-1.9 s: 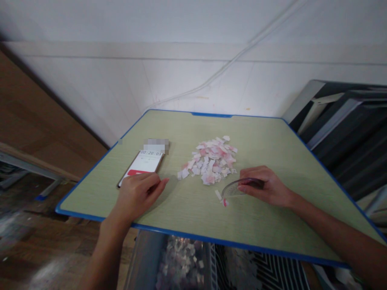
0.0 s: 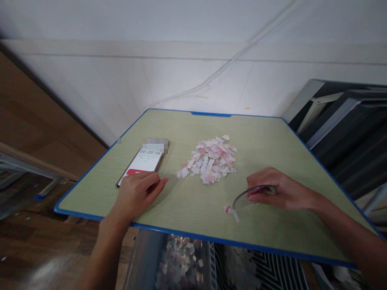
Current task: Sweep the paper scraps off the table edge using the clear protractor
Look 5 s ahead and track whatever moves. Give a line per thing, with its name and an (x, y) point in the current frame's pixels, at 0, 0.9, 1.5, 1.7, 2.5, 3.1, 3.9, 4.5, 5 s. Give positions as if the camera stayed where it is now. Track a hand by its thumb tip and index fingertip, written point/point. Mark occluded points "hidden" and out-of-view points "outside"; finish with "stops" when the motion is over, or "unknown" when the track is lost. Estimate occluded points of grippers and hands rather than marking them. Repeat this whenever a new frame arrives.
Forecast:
clear plastic protractor: (251, 198) (258, 216) (259, 219) (255, 219) (247, 181) (225, 194) (198, 209) (239, 178) (235, 186)
paper scrap with bright pink mark: (228, 209) (250, 241) hidden hidden hidden hidden hidden hidden hidden
narrow white paper scrap: (235, 216) (256, 245) hidden hidden hidden hidden hidden hidden hidden
right hand: (247, 196)/(261, 202) (253, 216)/(272, 216) (254, 221)/(272, 220) (252, 219)/(270, 218) (245, 183)/(258, 186) (224, 194)/(235, 198) (203, 208)/(217, 212) (236, 178)/(247, 184) (234, 184)/(241, 190)

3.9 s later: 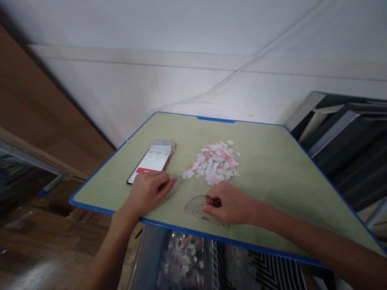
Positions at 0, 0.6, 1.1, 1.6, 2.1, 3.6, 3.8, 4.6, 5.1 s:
clear plastic protractor: (203, 209) (242, 182) (238, 189) (238, 195) (234, 191) (267, 198) (265, 212) (267, 226) (269, 183)
tiny paper sliver: hidden hidden (218, 190) (216, 199) (216, 195) (253, 208) (258, 230) (263, 249) hidden
right hand: (207, 209)/(221, 213) (239, 181)/(249, 188) (237, 187)/(243, 193) (237, 193)/(244, 201) (233, 191)/(240, 198) (263, 196)/(282, 205) (261, 211)/(276, 217) (265, 226)/(282, 227) (264, 184)/(282, 191)

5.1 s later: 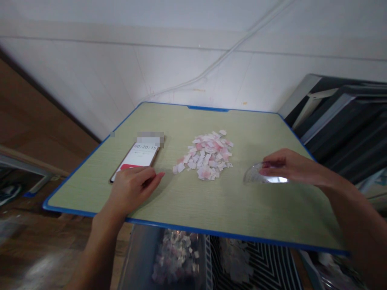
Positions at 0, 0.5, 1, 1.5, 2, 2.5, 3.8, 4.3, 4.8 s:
clear plastic protractor: (262, 173) (249, 198) (190, 200) (242, 206) (213, 213) (185, 208) (188, 215) (188, 221) (242, 155)
left hand: (162, 174)/(149, 189) (163, 175)/(150, 190) (164, 175)/(151, 190) (164, 175)/(152, 191) (164, 175)/(153, 190) (165, 175)/(153, 190) (165, 175)/(153, 189) (165, 175)/(153, 189) (186, 202)/(171, 209)
right hand: (257, 174)/(276, 180) (246, 191)/(266, 207) (192, 198)/(204, 205) (239, 208)/(251, 213) (214, 213)/(224, 211) (189, 210)/(201, 207) (193, 216)/(205, 218) (189, 224)/(206, 225) (243, 150)/(246, 160)

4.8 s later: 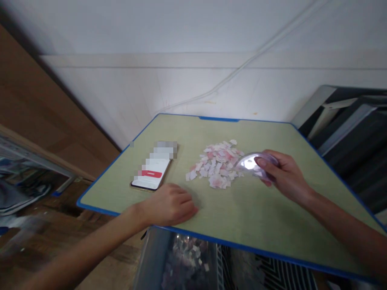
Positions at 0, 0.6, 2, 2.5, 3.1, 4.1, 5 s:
clear plastic protractor: (254, 164) (260, 167) (262, 229) (257, 170) (265, 175) (265, 175) (258, 213)
small pale paper scrap: hidden (241, 174) (253, 253) hidden hidden hidden hidden
square white paper scrap: hidden hidden hidden hidden (245, 182) (247, 183) (246, 235)
left hand: (198, 208)/(184, 214) (220, 227)/(206, 226) (221, 218)/(205, 218) (219, 220)/(205, 221) stops
right hand: (255, 160)/(258, 170) (257, 165)/(270, 175) (260, 230)/(275, 230) (255, 167)/(263, 177) (259, 174)/(277, 182) (262, 174)/(277, 182) (257, 214)/(270, 216)

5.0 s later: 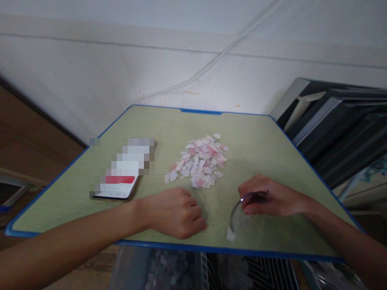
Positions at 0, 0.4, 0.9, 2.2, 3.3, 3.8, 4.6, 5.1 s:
clear plastic protractor: (242, 211) (239, 210) (240, 208) (241, 204) (198, 234) (241, 166) (239, 170) (240, 180)
square white paper scrap: (231, 235) (231, 234) (221, 222) hidden hidden hidden hidden hidden
small white paper strip: hidden hidden hidden hidden hidden hidden (222, 179) (227, 193)
left hand: (202, 223)/(190, 225) (203, 223)/(189, 226) (204, 223)/(190, 225) (203, 217)/(189, 218) (187, 184)/(180, 189) (189, 186)/(180, 191) (188, 189)/(173, 194) (188, 195)/(168, 199)
right hand: (241, 213)/(254, 212) (237, 213)/(246, 213) (238, 209)/(248, 210) (239, 207)/(248, 209) (199, 238)/(211, 243) (241, 165)/(249, 173) (236, 168)/(249, 176) (239, 178)/(255, 182)

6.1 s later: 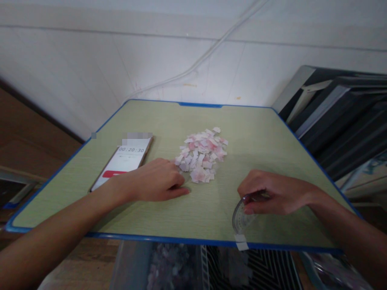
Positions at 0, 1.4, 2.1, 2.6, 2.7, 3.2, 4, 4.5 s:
clear plastic protractor: (244, 214) (232, 172) (232, 180) (252, 223) (254, 224) (238, 183) (236, 159) (236, 168)
small white paper scrap: hidden hidden (217, 195) (249, 247) (249, 248) (249, 247) hidden hidden
left hand: (187, 191)/(169, 193) (150, 213)/(136, 210) (151, 213)/(137, 209) (150, 214)/(137, 210) (148, 215)/(136, 211) (154, 221)/(146, 209) stops
right hand: (241, 212)/(262, 211) (231, 170)/(246, 180) (230, 180)/(245, 186) (247, 221)/(268, 215) (250, 222)/(268, 214) (233, 182)/(252, 185) (233, 158)/(246, 167) (231, 166)/(249, 174)

